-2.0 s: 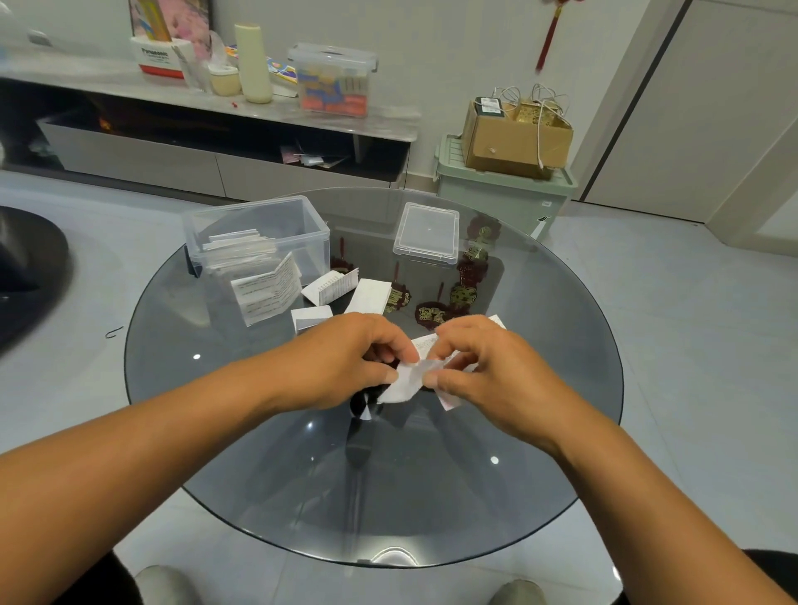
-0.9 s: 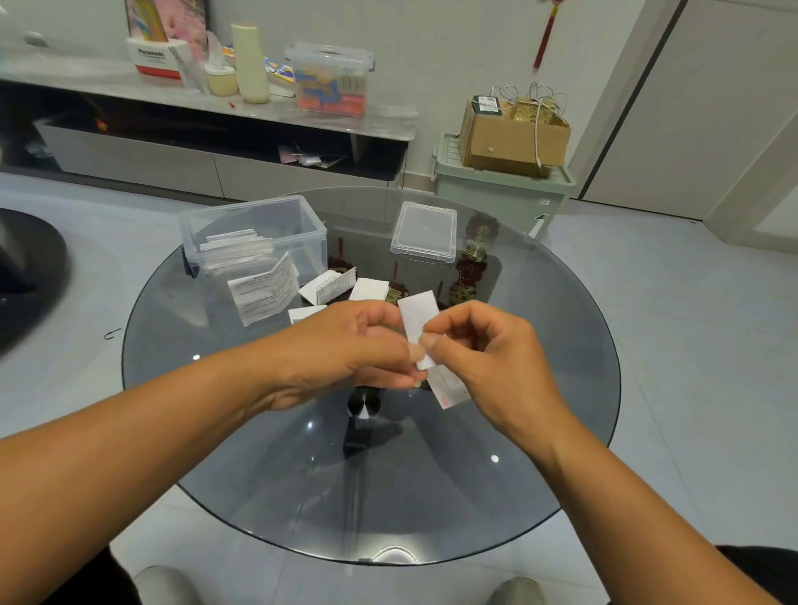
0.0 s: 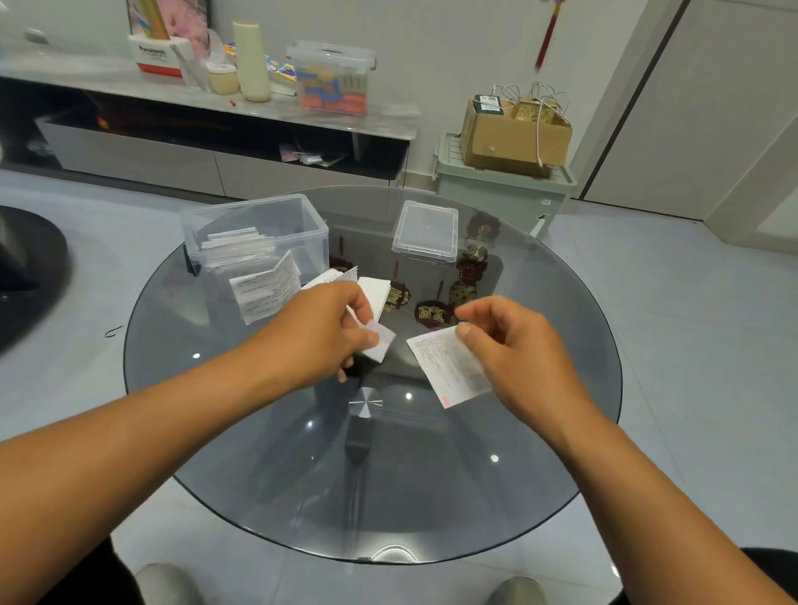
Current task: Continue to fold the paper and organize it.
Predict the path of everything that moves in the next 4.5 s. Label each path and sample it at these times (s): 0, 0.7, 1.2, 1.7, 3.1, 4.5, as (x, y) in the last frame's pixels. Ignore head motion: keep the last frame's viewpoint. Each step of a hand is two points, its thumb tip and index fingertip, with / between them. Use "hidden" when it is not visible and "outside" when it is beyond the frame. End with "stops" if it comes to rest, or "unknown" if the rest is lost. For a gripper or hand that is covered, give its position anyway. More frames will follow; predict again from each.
white paper slip: (378, 341) (361, 374) stops
paper receipt with pink mark: (449, 364) (457, 358) (451, 392) (450, 388) (421, 364) (422, 315)
left hand: (375, 330)/(366, 322) (419, 391)/(453, 303) (445, 411)/(449, 369) (439, 401)/(441, 365) (424, 368)/(431, 347) (409, 326)/(402, 317)
right hand: (461, 325)/(457, 314) (473, 370)/(446, 316) (449, 365)/(438, 327) (460, 378)/(454, 337) (426, 371)/(448, 370) (433, 327)/(435, 321)

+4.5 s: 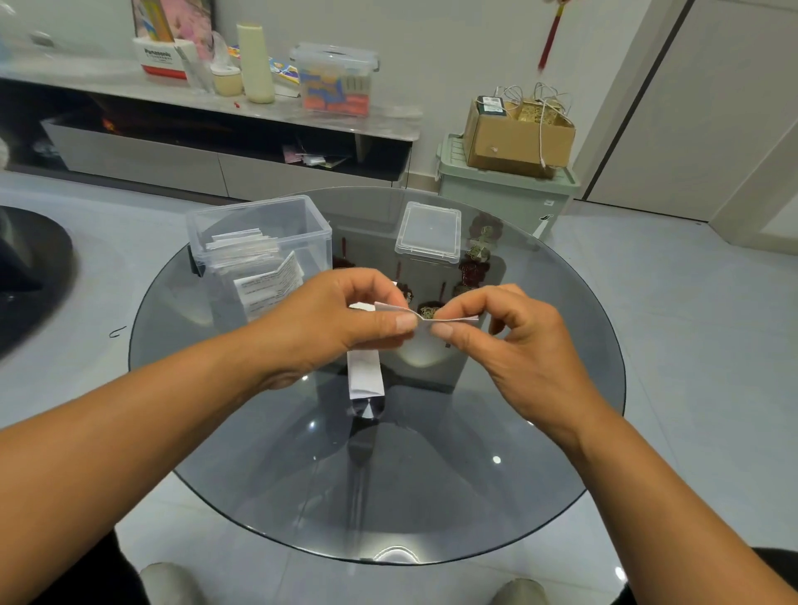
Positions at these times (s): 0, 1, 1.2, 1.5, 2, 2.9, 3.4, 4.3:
white paper slip: (365, 373) (365, 373) (365, 373) (365, 373) (360, 365) (358, 298) (362, 320) hidden
paper receipt with pink mark: (426, 317) (443, 313) (424, 317) (395, 313) (407, 337) (399, 305) (390, 327) (457, 296)
long folded white paper: (363, 307) (363, 307) (363, 307) (363, 307) (363, 307) (363, 307) (363, 307) (390, 317)
left hand: (412, 327)/(405, 318) (416, 316)/(417, 311) (391, 317)/(396, 316) (372, 315)/(378, 314) (377, 371)/(355, 334) (369, 309)/(370, 306) (366, 341)/(384, 320) (375, 338)/(382, 307)
right hand: (436, 329)/(438, 322) (419, 320)/(428, 272) (402, 329)/(415, 269) (383, 323)/(393, 273) (408, 340)/(412, 347) (398, 293)/(380, 300) (386, 321)/(391, 323) (451, 285)/(440, 284)

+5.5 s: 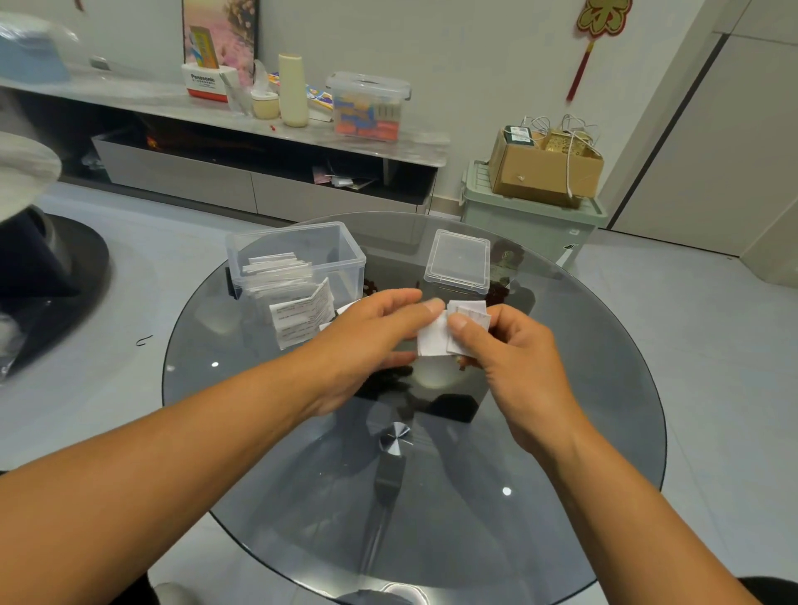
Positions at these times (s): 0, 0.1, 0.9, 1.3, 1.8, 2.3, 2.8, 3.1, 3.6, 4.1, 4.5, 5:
paper receipt with pink mark: (469, 324) (469, 323) (439, 367) (431, 365) (448, 337) (433, 351) (417, 381) (405, 387) (411, 380) (450, 337) (451, 327) (423, 357)
small folded white paper: (333, 329) (333, 329) (333, 329) (345, 342) (360, 358) (384, 394) (391, 401) (378, 398) (395, 396) hidden hidden hidden
small folded printed paper: (347, 307) (347, 307) (347, 307) (347, 307) (347, 307) (347, 307) (347, 307) (347, 307) (347, 307) (396, 305) (423, 338) hidden
large creased printed paper: (302, 316) (302, 316) (302, 316) (302, 316) (302, 316) (302, 316) (302, 316) (302, 316) (302, 316) (302, 316) (302, 316) (273, 309)
left hand: (434, 315)/(429, 296) (436, 333)/(433, 309) (435, 380)/(440, 373) (385, 343)/(379, 320) (354, 346)/(352, 345) (387, 379)/(377, 383) (374, 389)/(381, 397) (371, 392)/(383, 355) (390, 384)/(394, 354) (377, 315)/(378, 327) (442, 365)/(427, 367) (286, 307)/(231, 283)
right hand: (455, 317)/(454, 327) (458, 315)/(454, 323) (428, 378)/(433, 333) (454, 376)/(434, 358) (454, 337)/(448, 342) (446, 345)/(435, 364) (420, 380)/(433, 397) (411, 381)/(418, 401) (400, 375)/(415, 381) (452, 328)/(446, 341) (451, 314)/(453, 307) (442, 369)/(417, 320)

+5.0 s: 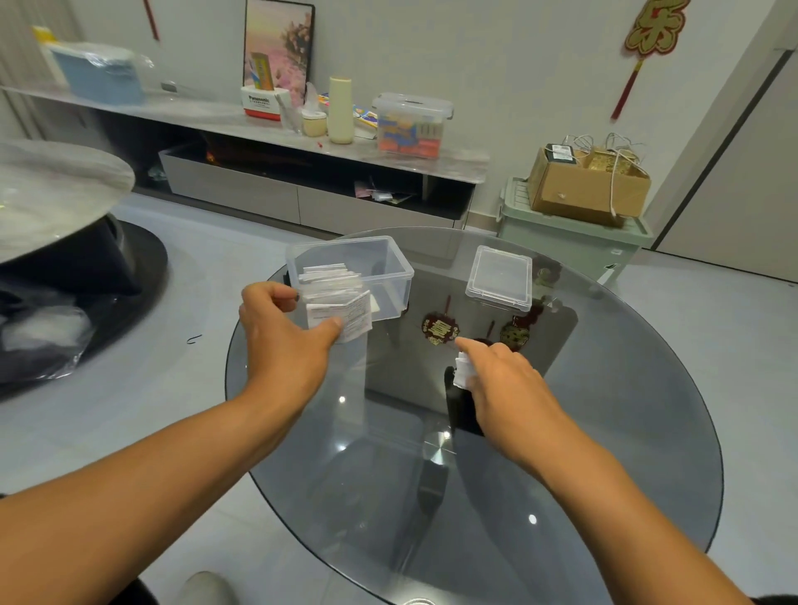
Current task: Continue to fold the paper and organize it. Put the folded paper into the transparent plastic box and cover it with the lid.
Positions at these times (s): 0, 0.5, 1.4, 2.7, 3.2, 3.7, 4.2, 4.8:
transparent plastic box: (350, 277) (350, 277) (350, 277) (357, 275) (419, 350) (439, 376) (437, 378) (429, 379)
paper receipt with pink mark: (464, 371) (444, 355) (431, 350) (436, 344) (477, 284) (479, 302) (458, 324) (435, 347)
large creased printed paper: (340, 317) (337, 315) (399, 363) hidden hidden hidden hidden hidden
left hand: (337, 315)/(289, 290) (338, 318)/(300, 288) (400, 361)/(389, 329) (369, 340)/(367, 281) (381, 364)/(391, 355) (443, 432)/(437, 338) (425, 422)/(428, 366) (405, 421)/(410, 378)
right hand: (483, 383)/(459, 334) (440, 344)/(431, 343) (431, 336)/(414, 338) (440, 346)/(431, 337) (474, 288)/(468, 266) (478, 302)/(482, 305) (455, 328)/(464, 341) (460, 342)/(465, 356)

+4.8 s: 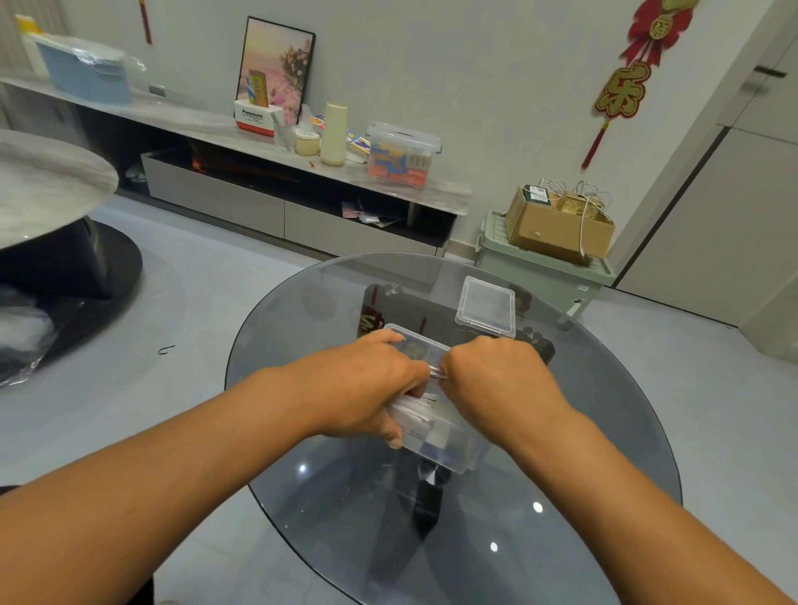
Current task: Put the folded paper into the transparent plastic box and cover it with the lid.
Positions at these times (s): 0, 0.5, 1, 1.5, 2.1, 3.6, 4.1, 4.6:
transparent plastic box: (426, 402) (432, 400) (432, 399) (434, 396) (444, 394) (467, 382) stops
transparent plastic lid: (486, 307) (486, 307) (486, 307) (486, 307) (486, 307) (459, 285) (475, 263) (482, 342)
paper receipt with pink mark: (436, 372) (416, 379) (422, 379) (425, 371) (428, 376) hidden hidden hidden
left hand: (406, 441)/(412, 400) (406, 438)/(424, 350) (409, 428)/(408, 356) (416, 430)/(425, 348) (428, 439)/(428, 326) (451, 249)/(442, 262) (450, 246)/(446, 253) (437, 326)/(424, 330)
right hand: (460, 368)/(465, 381) (434, 386)/(430, 399) (440, 380)/(447, 391) (450, 368)/(451, 373) (433, 420)/(448, 405) (487, 292)/(493, 305) (507, 276)/(501, 272) (514, 312)/(507, 316)

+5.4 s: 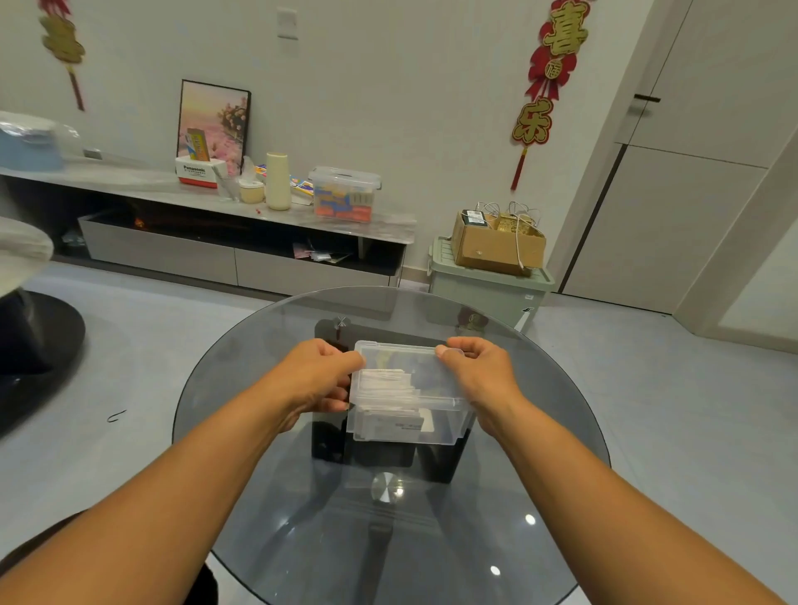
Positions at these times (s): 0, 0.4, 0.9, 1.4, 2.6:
transparent plastic box: (409, 402) (410, 402) (413, 402) (421, 377) (417, 322)
transparent plastic lid: (410, 373) (410, 374) (413, 374) (423, 352) (419, 302)
left hand: (362, 361)/(349, 371) (365, 360)/(362, 383) (362, 358)/(366, 364) (391, 342)/(368, 317) (397, 290)/(373, 279)
right hand: (439, 345)/(447, 342) (453, 345)/(445, 359) (459, 361)/(446, 361) (474, 346)/(465, 336) (460, 298)/(453, 298)

